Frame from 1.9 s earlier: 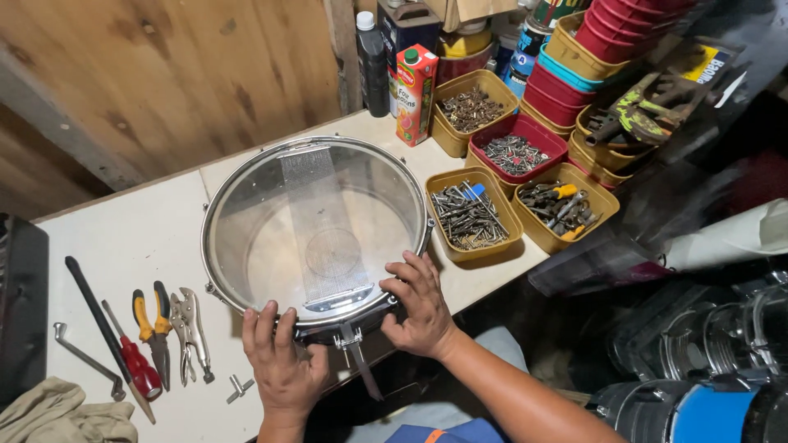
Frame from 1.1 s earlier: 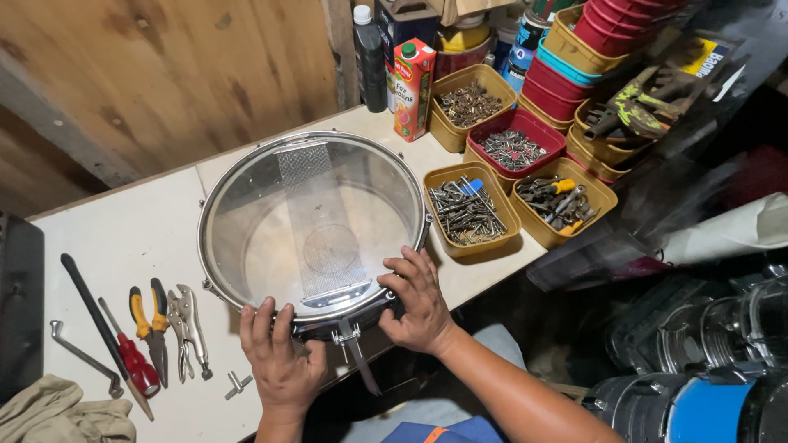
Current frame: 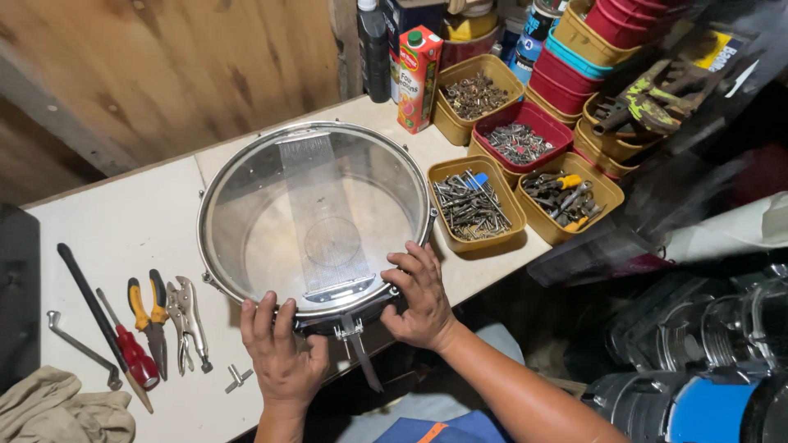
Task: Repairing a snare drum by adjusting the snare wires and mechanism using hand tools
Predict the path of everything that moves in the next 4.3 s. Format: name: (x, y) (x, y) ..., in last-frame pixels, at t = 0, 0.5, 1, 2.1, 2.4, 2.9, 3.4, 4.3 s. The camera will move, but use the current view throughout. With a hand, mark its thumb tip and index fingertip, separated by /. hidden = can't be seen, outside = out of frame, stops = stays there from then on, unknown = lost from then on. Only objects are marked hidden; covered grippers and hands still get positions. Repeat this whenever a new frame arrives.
left hand: (298, 338)/(290, 305) (299, 338)/(289, 305) (298, 339)/(288, 305) (299, 340)/(288, 306) (299, 340)/(288, 306) (303, 340)/(289, 307) (304, 339)/(290, 307) (327, 328)/(300, 294)
right hand: (392, 305)/(385, 277) (391, 305)/(384, 276) (391, 305)/(384, 276) (391, 306)/(384, 277) (391, 305)/(383, 277) (390, 307)/(385, 277) (387, 307)/(385, 277) (366, 313)/(374, 275)

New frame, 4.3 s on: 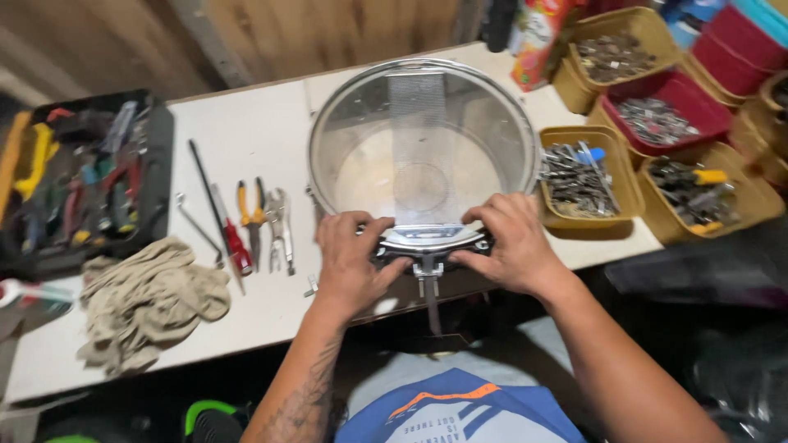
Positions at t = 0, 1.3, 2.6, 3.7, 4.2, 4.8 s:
left hand: (409, 262)/(391, 224) (389, 260)/(384, 222) (392, 255)/(390, 225) (392, 255)/(389, 225) (391, 256)/(390, 226) (400, 263)/(391, 223)

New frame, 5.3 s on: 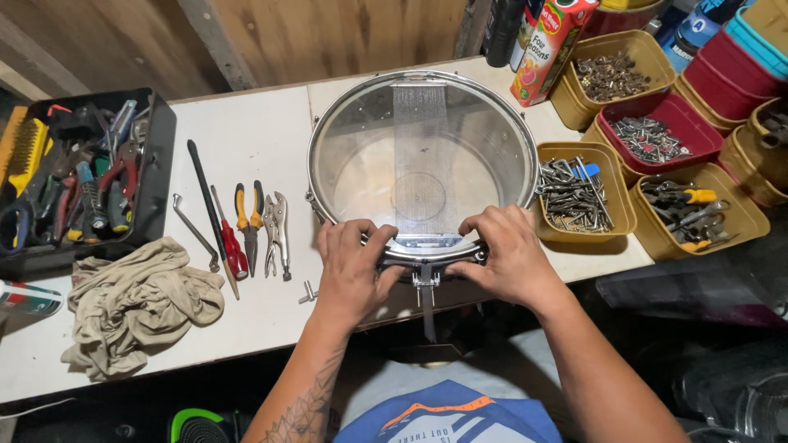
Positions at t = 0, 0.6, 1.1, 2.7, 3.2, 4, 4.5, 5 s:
left hand: (404, 270)/(392, 231) (406, 270)/(391, 234) (403, 272)/(390, 233) (381, 239)/(376, 229) unknown
right hand: (448, 274)/(463, 233) (448, 273)/(463, 234) (448, 272)/(463, 233) (455, 265)/(471, 229) (454, 269)/(471, 234) (444, 270)/(467, 233) (450, 270)/(476, 234) (462, 273)/(491, 236)

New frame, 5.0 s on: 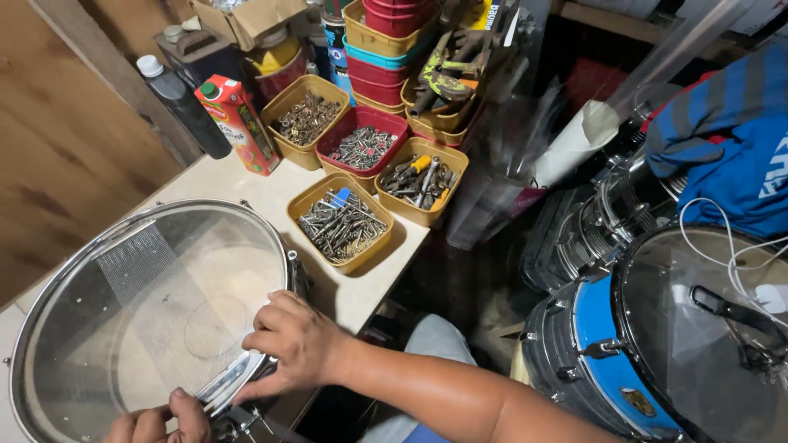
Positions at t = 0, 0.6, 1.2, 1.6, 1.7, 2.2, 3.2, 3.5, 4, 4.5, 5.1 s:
left hand: (176, 398)/(182, 394) (174, 398)/(172, 419) (172, 395)/(170, 415) (202, 412)/(176, 411) (210, 429)/(178, 408) (222, 433)/(178, 404) stops
right hand: (237, 406)/(251, 343) (241, 401)/(248, 344) (238, 401)/(249, 345) (253, 398)/(250, 344) (262, 388)/(252, 343) (257, 393)/(248, 349) stops

